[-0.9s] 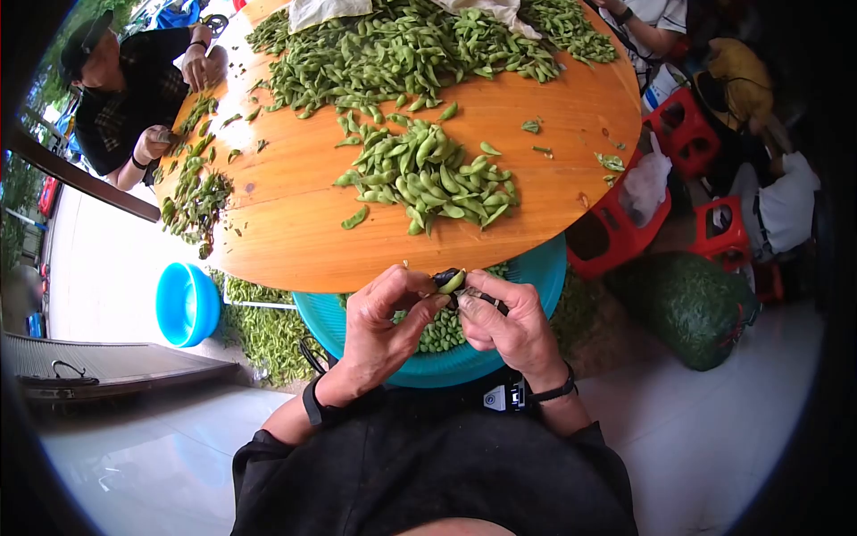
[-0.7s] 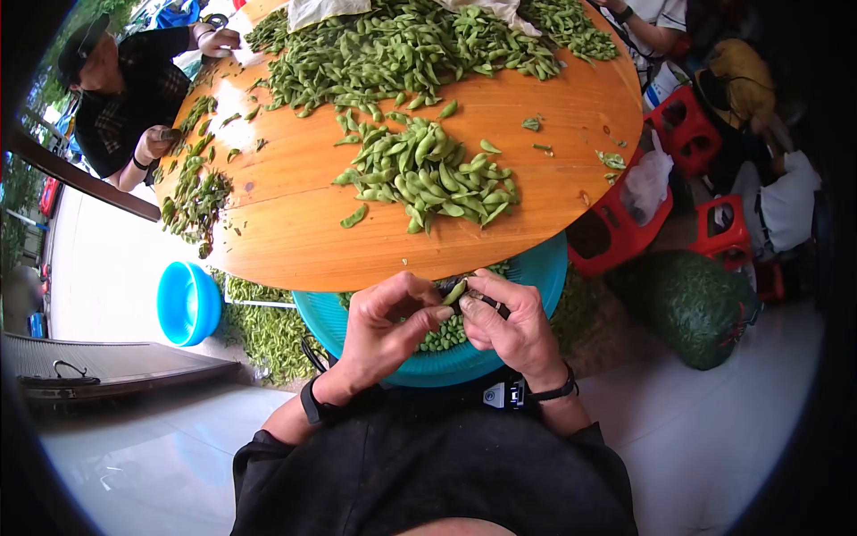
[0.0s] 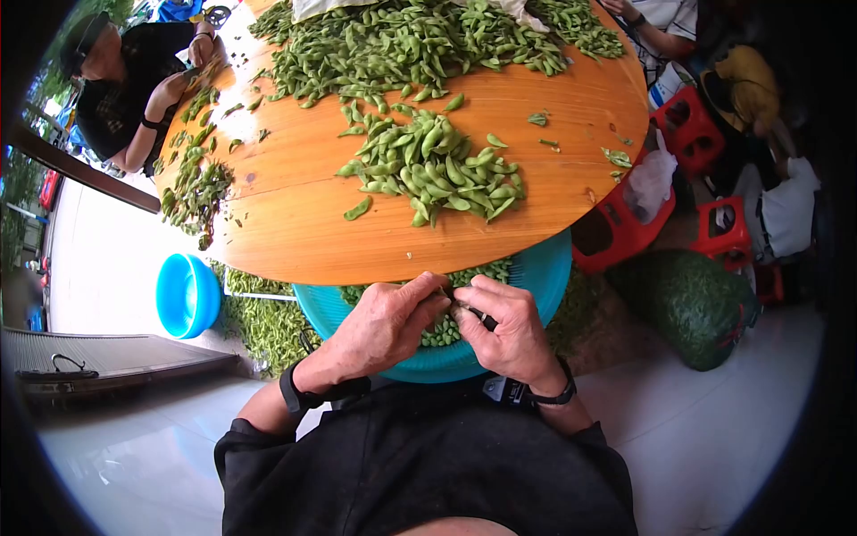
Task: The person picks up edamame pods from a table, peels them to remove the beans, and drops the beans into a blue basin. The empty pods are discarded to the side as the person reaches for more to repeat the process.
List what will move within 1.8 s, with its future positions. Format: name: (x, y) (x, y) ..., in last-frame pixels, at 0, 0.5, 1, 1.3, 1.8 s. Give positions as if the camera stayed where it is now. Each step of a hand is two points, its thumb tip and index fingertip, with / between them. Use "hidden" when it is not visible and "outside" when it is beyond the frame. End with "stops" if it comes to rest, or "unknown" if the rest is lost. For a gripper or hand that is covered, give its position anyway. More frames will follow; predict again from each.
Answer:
green edamame pod: (441, 292) (435, 277) (441, 272) (441, 278) (426, 275)
small black peeling tool: (469, 308) (455, 278) (458, 275) (461, 277) (447, 280)
left hand: (442, 305)/(442, 289) (430, 279)/(454, 264) (437, 280)/(455, 261) (433, 279)/(434, 262) (433, 281)/(427, 277)
right hand: (459, 312)/(453, 297) (448, 304)/(445, 282) (448, 297)/(449, 276) (453, 300)/(454, 281) (438, 308)/(439, 288)

